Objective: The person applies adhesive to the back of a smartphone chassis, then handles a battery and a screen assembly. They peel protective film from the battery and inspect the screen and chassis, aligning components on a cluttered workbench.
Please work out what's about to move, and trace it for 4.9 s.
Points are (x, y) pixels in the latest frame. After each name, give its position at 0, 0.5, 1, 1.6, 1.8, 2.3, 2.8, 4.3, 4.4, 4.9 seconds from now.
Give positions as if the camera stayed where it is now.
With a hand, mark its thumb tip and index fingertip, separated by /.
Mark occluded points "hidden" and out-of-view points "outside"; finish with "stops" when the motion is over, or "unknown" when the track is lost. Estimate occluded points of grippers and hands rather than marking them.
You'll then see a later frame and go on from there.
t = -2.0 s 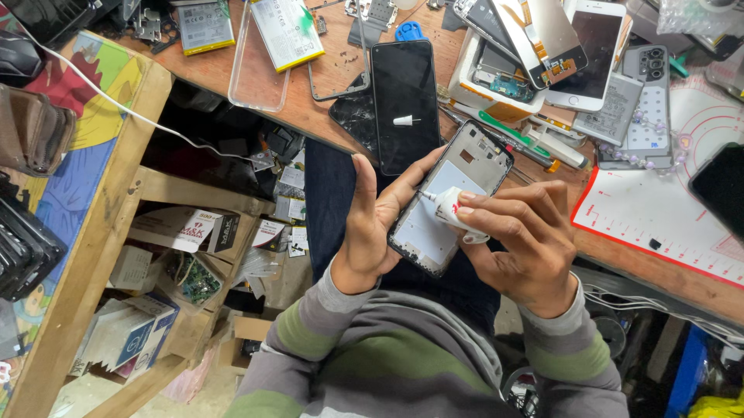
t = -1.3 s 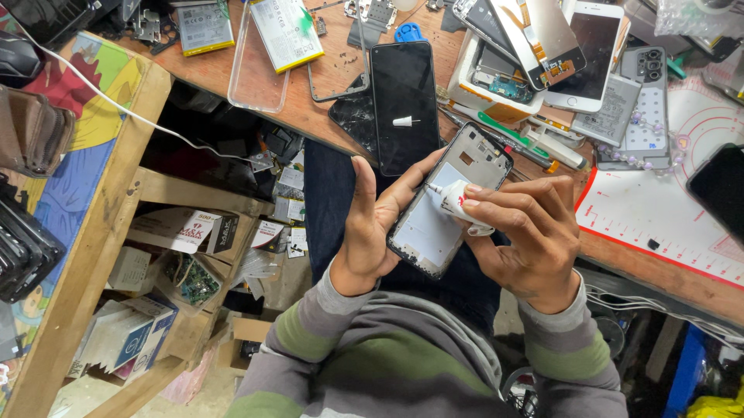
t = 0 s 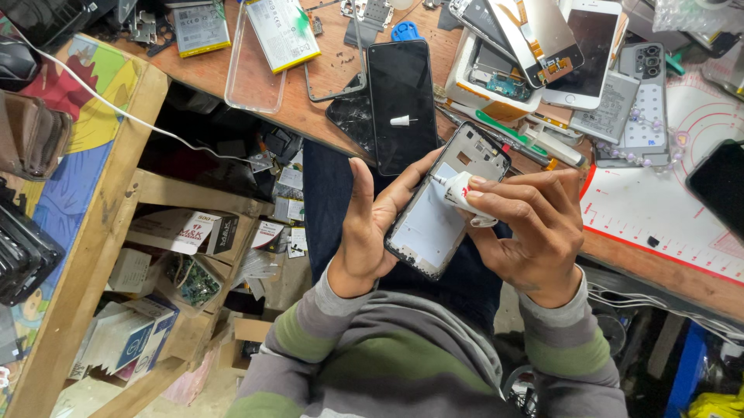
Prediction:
smartphone chassis with pale inner plate: (448, 201) (448, 200) (447, 202) (447, 202) (446, 203) (448, 204) (440, 186) (461, 80) (461, 81) (473, 81)
white adhesive tube: (467, 196) (469, 193) (471, 190) (471, 190) (471, 193) (586, 189) (534, 360) (605, 207) (606, 210) (628, 212)
left hand: (344, 161)/(446, 151) (345, 162)/(447, 152) (345, 163)/(445, 153) (345, 165)/(445, 154) (345, 164)/(445, 154) (336, 161)/(445, 153) (342, 166)/(428, 138) (472, 109)/(438, 62) (468, 108)/(441, 61) (472, 121)/(443, 76)
right hand: (465, 210)/(474, 199) (466, 208)/(475, 197) (468, 203)/(478, 191) (469, 203)/(480, 192) (469, 207)/(481, 197) (607, 205)/(609, 179) (553, 346)/(530, 319) (632, 227)/(601, 202) (633, 229)/(602, 203) (651, 233)/(626, 200)

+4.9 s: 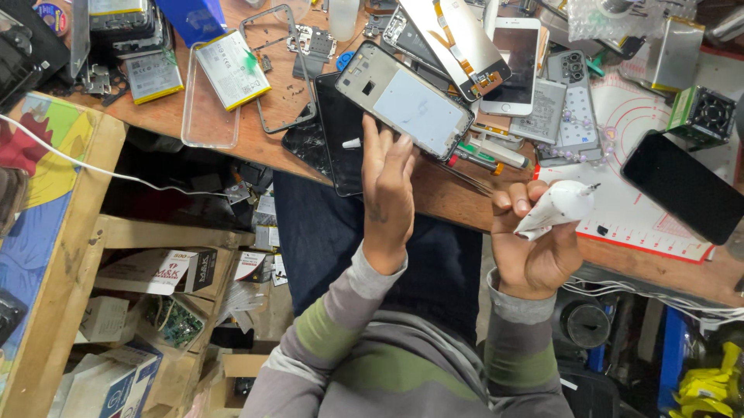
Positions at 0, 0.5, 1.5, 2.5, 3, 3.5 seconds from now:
white adhesive tube: (558, 208) (555, 209) (469, 207) (429, 186) (419, 184) (421, 187)
small white pin cap of adhesive tube: (351, 143) (351, 143) (349, 148) (360, 194) (361, 188) (367, 194)
left hand: (402, 139)/(376, 99) (403, 143)/(381, 110) (349, 150)/(341, 139) (363, 208)/(348, 189) (359, 202)/(348, 182) (365, 202)/(358, 188)
right hand: (579, 225)/(555, 197) (576, 223)/(552, 197) (482, 218)/(463, 197) (445, 192)/(432, 161) (433, 191)/(422, 161) (432, 196)/(426, 164)

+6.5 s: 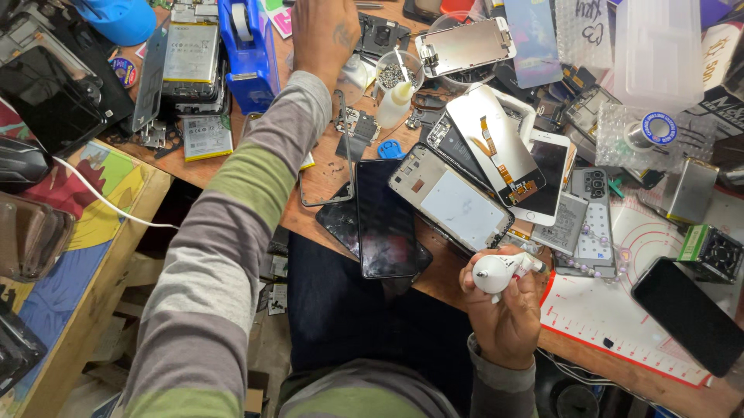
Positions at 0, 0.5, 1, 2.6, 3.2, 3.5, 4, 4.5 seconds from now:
white adhesive tube: (500, 273) (501, 272) (502, 274) (497, 275) (475, 294) (475, 308) (477, 318) (473, 320)
small white pin cap of adhesive tube: hidden hidden hidden hidden (413, 309) (418, 319) (418, 328) (415, 335)
left hand: outside/(338, 1) (374, 5)/(364, 3) (371, 7)/outside unknown
right hand: (515, 282)/(504, 248) (516, 283)/(506, 250) (515, 288)/(506, 253) (511, 285)/(500, 250) (497, 302)/(481, 267) (494, 319)/(482, 282) (493, 330)/(483, 290) (491, 332)/(480, 291)

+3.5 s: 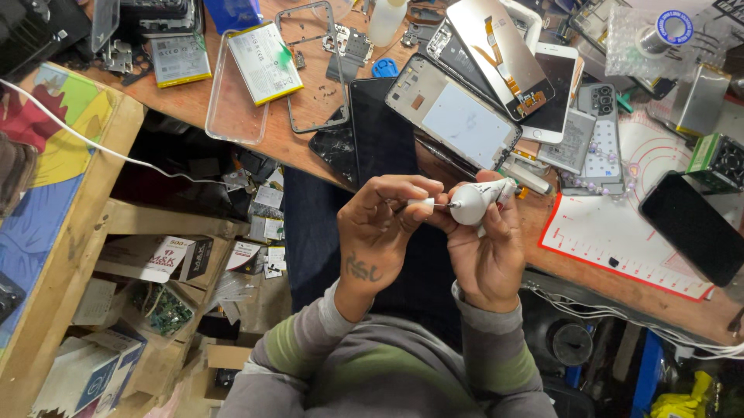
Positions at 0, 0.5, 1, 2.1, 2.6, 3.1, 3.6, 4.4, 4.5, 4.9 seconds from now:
white adhesive tube: (477, 201) (480, 221) (473, 227) (465, 244) (448, 220) (433, 181) (426, 190) (423, 219) (424, 226) (453, 261)
small white pin cap of adhesive tube: (421, 204) (421, 221) (417, 229) (427, 244) hidden hidden hidden hidden hidden hidden
left hand: (425, 210)/(420, 192) (424, 220)/(419, 204) (423, 224)/(417, 208) (435, 236)/(428, 220) (414, 200)/(413, 201) (415, 197)/(406, 176) (410, 198)/(412, 179) (416, 224)/(408, 207) (418, 224)/(411, 209) (438, 251)/(442, 230)
right hand: (497, 207)/(483, 174) (497, 216)/(485, 180) (495, 218)/(482, 182) (451, 236)/(472, 214) (432, 228)/(456, 205) (434, 209)/(449, 179) (432, 220)/(437, 183) (437, 250)/(430, 221) (440, 253)/(428, 227) (464, 271)/(434, 259)

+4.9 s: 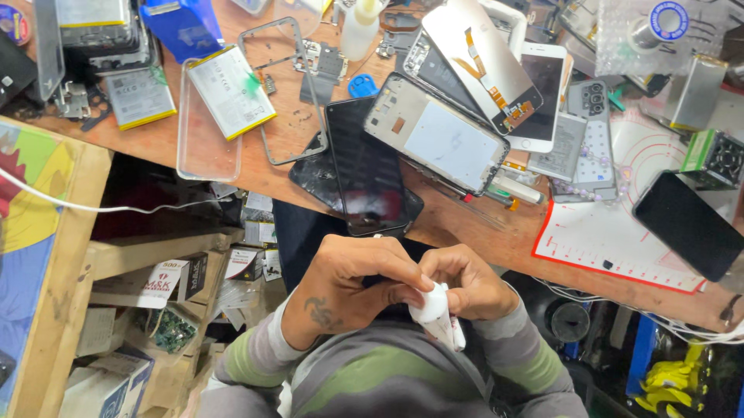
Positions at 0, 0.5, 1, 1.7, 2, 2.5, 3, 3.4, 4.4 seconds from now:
white adhesive tube: (436, 312) (448, 267) (659, 139) (652, 146) (648, 143) (630, 172) stops
small white pin cap of adhesive tube: hidden hidden (699, 123) (703, 133) (695, 130) (665, 157) stops
phone battery with yellow edges and green tab: (231, 92) (231, 92) (231, 92) (231, 92) (231, 92) (231, 92) (231, 92) (231, 92) (206, 88)
left hand: (421, 294)/(424, 275) (435, 261)/(439, 230) (242, 333)/(264, 286) (227, 358)/(250, 300) (224, 350)/(248, 289) (196, 326)/(217, 264) (253, 235)/(255, 211) (259, 218)/(255, 202) (223, 81)/(211, 102)
right hand: (451, 299)/(421, 282) (462, 279)/(464, 238) (653, 147)/(700, 137) (658, 149)/(686, 154) (659, 148)/(681, 150) (655, 168)/(693, 159) (455, 243)/(471, 224) (434, 239)/(445, 226) (452, 230)/(456, 221)

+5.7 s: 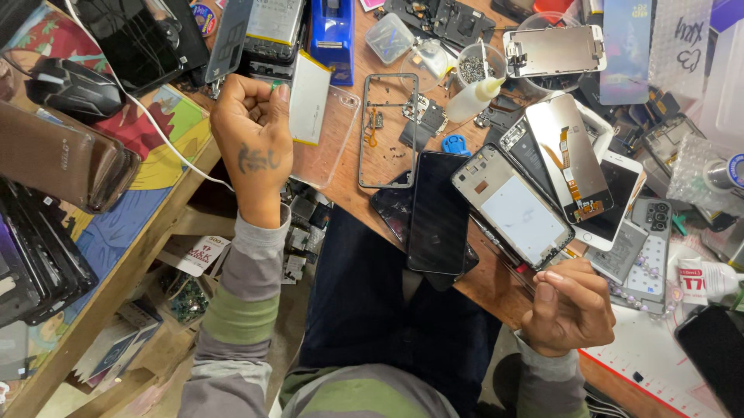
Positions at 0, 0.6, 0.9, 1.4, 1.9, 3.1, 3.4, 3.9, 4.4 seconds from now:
phone battery with yellow edges and green tab: (306, 99) (351, 130) (418, 177) (455, 211) (458, 232) (469, 241) (477, 244) (468, 247) (473, 266)
left hand: (285, 86)/(273, 101) (317, 132)/(306, 137) (399, 205)/(384, 200) (460, 233)/(426, 195) (433, 206)/(442, 191) (437, 214)/(441, 217) (437, 220)/(449, 216) (435, 224)/(445, 218) (461, 240)/(457, 236)
right hand: (547, 277)/(556, 274) (422, 289)/(440, 252) (413, 242)/(437, 183) (497, 245)/(462, 208) (487, 242)/(452, 228) (501, 254)/(479, 240) (512, 261)/(482, 243) (491, 262)/(478, 244) (466, 273)/(482, 251)

